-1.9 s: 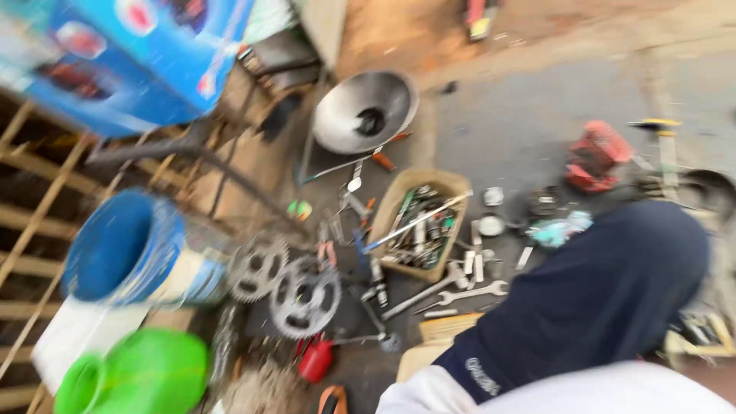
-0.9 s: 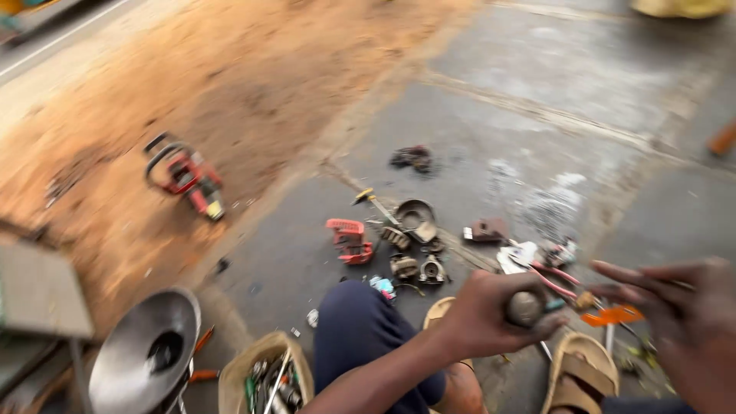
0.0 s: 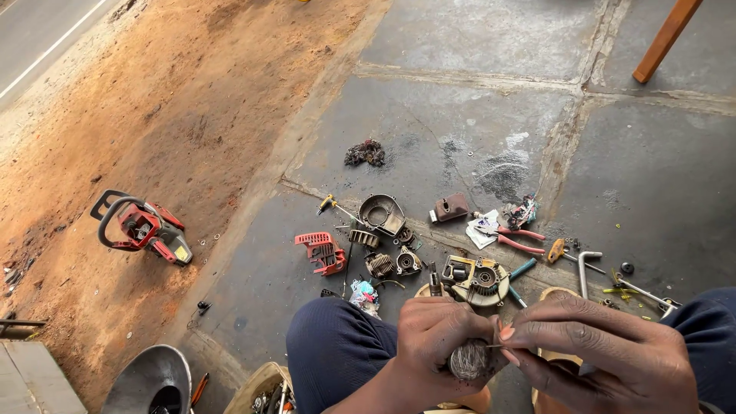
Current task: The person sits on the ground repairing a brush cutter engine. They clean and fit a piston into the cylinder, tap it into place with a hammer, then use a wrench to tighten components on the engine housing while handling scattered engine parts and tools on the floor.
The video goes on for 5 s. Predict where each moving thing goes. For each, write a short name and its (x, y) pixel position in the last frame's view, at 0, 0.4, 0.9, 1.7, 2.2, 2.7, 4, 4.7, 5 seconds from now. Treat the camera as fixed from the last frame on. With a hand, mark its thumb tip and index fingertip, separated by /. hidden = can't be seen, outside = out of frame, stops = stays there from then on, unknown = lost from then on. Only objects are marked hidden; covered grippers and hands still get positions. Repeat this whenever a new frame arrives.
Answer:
metal piston with connecting rod and crankshaft: (471, 361) (471, 363) (472, 367) (477, 365) (474, 360) (479, 357) (494, 349) (480, 341) (478, 340)
thin scraping tool with orange handle: (497, 346) (495, 355) (497, 362) (536, 354) (563, 349) hidden (557, 283) (521, 323) hidden
left hand: (513, 356)/(492, 332) (511, 357)/(492, 337) (515, 371)/(499, 341) (523, 376)/(502, 345) (524, 371)/(500, 340) (516, 370)/(496, 342) (534, 380)/(514, 351) (475, 320)/(502, 284) (456, 275)/(496, 291)
right hand: (517, 357)/(514, 331) (500, 360)/(505, 339) (503, 359)/(510, 340) (502, 363)/(509, 342) (501, 372)/(509, 348) (508, 379)/(506, 353) (532, 374)/(524, 358) (543, 343)/(536, 322) (503, 353)/(505, 336)

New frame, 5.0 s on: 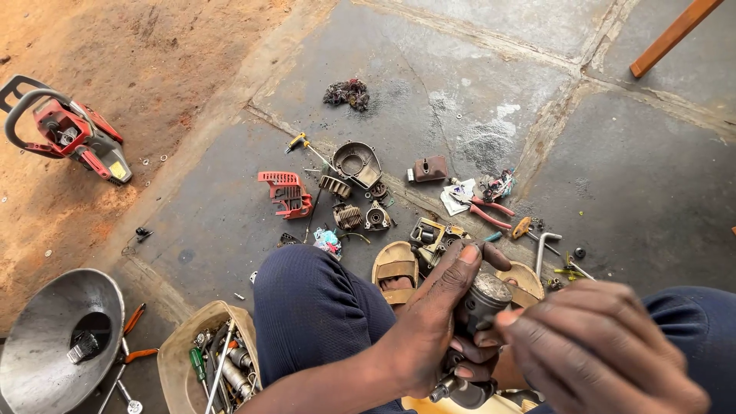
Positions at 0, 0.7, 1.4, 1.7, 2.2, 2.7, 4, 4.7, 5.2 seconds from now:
metal piston with connecting rod and crankshaft: (478, 320) (486, 321) (485, 313) (488, 311) (491, 310) (492, 314) (474, 313) (484, 316) (480, 313)
left hand: (467, 248)/(504, 270) (465, 257)/(515, 293) (463, 262)/(508, 286) (465, 260)/(508, 285) (472, 264)/(507, 285) (469, 272)/(503, 288) (444, 246)/(496, 289) (479, 257)/(511, 297) (463, 253)/(503, 293)
right hand: (505, 337)/(514, 321) (510, 337)/(516, 322) (512, 354)/(513, 336) (522, 350)/(519, 331) (527, 344)/(529, 330) (531, 341)/(533, 328) (499, 335)/(494, 318) (532, 292)/(538, 272) (513, 310)/(510, 296)

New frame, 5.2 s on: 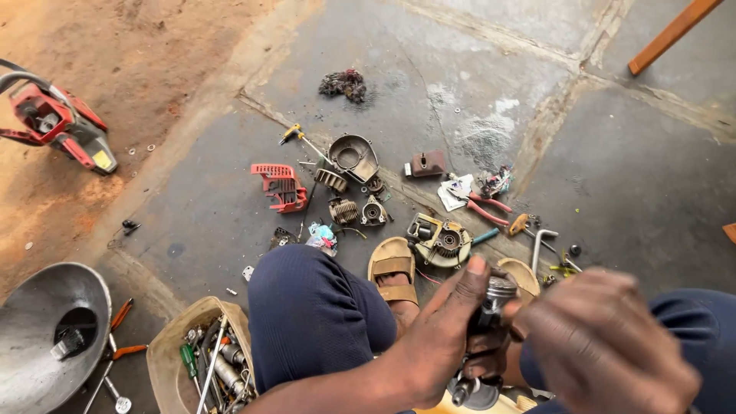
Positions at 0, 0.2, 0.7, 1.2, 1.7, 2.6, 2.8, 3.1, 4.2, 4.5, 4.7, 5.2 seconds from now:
metal piston with connecting rod and crankshaft: (489, 317) (491, 322) (492, 323) (489, 317) (494, 314) (480, 317) (475, 316) (475, 317) (481, 312) (476, 306) stops
thin scraping tool with orange handle: hidden hidden hidden hidden hidden (561, 289) (559, 289) (559, 285) (560, 272) (563, 272) (564, 273) (555, 265)
left hand: (472, 255)/(512, 296) (475, 258)/(510, 308) (479, 265)/(509, 303) (475, 261)/(506, 293) (472, 263)/(503, 294) (465, 252)/(503, 306) (466, 256)/(502, 303) (461, 255)/(493, 311) (468, 258)/(500, 310) (462, 250)/(496, 296) (458, 248)/(493, 294) (456, 252)/(487, 303)
right hand: (523, 315)/(522, 301) (519, 319)/(526, 303) (516, 313)/(526, 300) (515, 302)/(522, 290) (517, 302)/(529, 294) (519, 314)/(521, 312) (518, 315)/(515, 315) (514, 321)/(512, 321) (527, 306)/(513, 308) (504, 306)/(504, 307) (501, 303)/(508, 310) (499, 305)/(500, 308)

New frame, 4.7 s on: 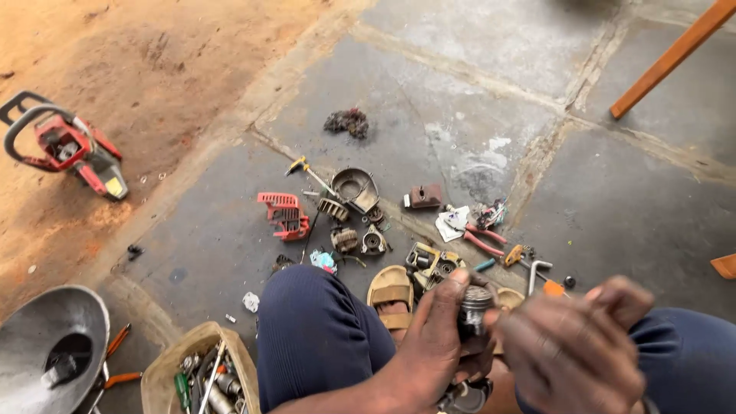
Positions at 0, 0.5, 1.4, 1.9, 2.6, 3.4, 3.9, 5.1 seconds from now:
metal piston with connecting rod and crankshaft: (473, 322) (470, 324) (472, 327) (473, 330) (478, 332) (467, 329) (462, 325) (458, 328)
thin scraping tool with orange handle: (551, 292) (542, 284) (547, 306) (542, 310) (547, 283) (538, 295) (532, 303) (529, 292)
left hand: (456, 271)/(490, 315) (454, 275)/(484, 324) (456, 277)/(490, 324) (457, 280)/(489, 319) (457, 282)/(489, 317) (452, 277)/(488, 317) (465, 284)/(477, 304) (462, 285)/(477, 306)
right hand: (496, 321)/(502, 327) (494, 322)/(494, 324) (508, 336)/(505, 334) (508, 339)/(505, 337) (511, 323)/(508, 324) (514, 310)/(522, 313) (500, 332)/(493, 327) (501, 320)/(490, 325)

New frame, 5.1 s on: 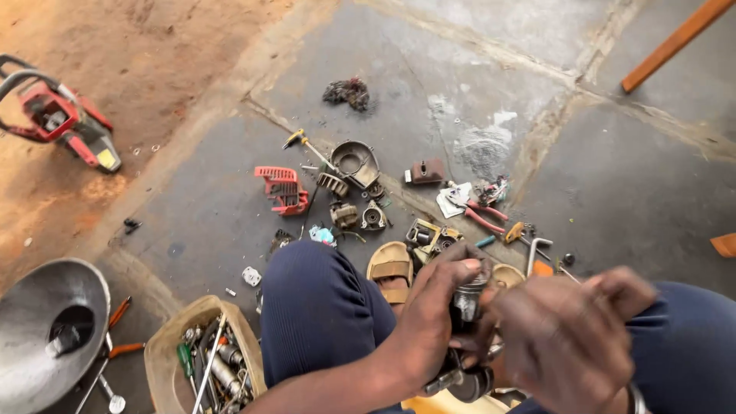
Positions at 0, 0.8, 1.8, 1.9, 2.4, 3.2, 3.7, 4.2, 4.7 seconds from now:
thin scraping tool with orange handle: (541, 274) (528, 318) (499, 289) hidden hidden hidden hidden hidden hidden
left hand: (470, 265)/(485, 286) (462, 250)/(478, 267) (465, 253)/(476, 278) (469, 256)/(479, 281) (463, 258)/(484, 279) (462, 258)/(480, 268) (467, 257)/(486, 273) (463, 265)/(476, 264) (461, 260)/(481, 284)
right hand: (510, 302)/(498, 307) (490, 316)/(493, 282) (514, 312)/(495, 291) (516, 320)/(492, 289) (501, 312)/(490, 291) (500, 327)/(492, 307) (505, 319)/(497, 298) (501, 331)/(497, 309) (511, 307)/(516, 294)

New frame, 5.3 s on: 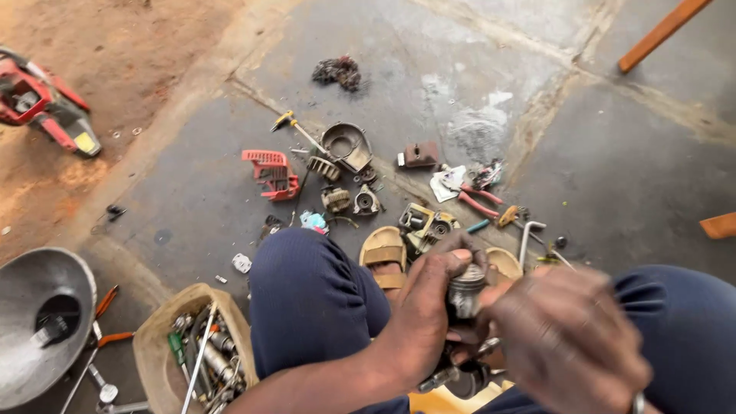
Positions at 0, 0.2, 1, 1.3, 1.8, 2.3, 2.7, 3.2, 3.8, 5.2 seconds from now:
metal piston with connecting rod and crankshaft: (465, 304) (469, 306) (476, 306) (484, 311) (498, 308) (491, 307) (484, 311) (486, 316) (482, 297) (492, 301)
thin scraping tool with orange handle: hidden hidden (564, 317) (547, 312) (519, 303) (531, 314) (532, 307) (513, 308) (498, 293) (504, 287)
left hand: (460, 257)/(479, 277) (459, 259)/(483, 276) (530, 333)/(486, 277) (508, 320)/(498, 289) (520, 335)/(505, 275) (522, 340)/(523, 307) (491, 268)/(506, 303) (486, 252)/(520, 301) (465, 245)/(503, 299) (471, 257)/(493, 282)
right hand: (505, 297)/(496, 292) (501, 305)/(497, 298) (558, 276)/(541, 248) (558, 316)/(548, 280) (537, 309)/(538, 291) (538, 328)/(543, 305) (541, 317)/(549, 300) (530, 328)/(529, 302) (510, 308)/(520, 292) (521, 301)/(521, 292)

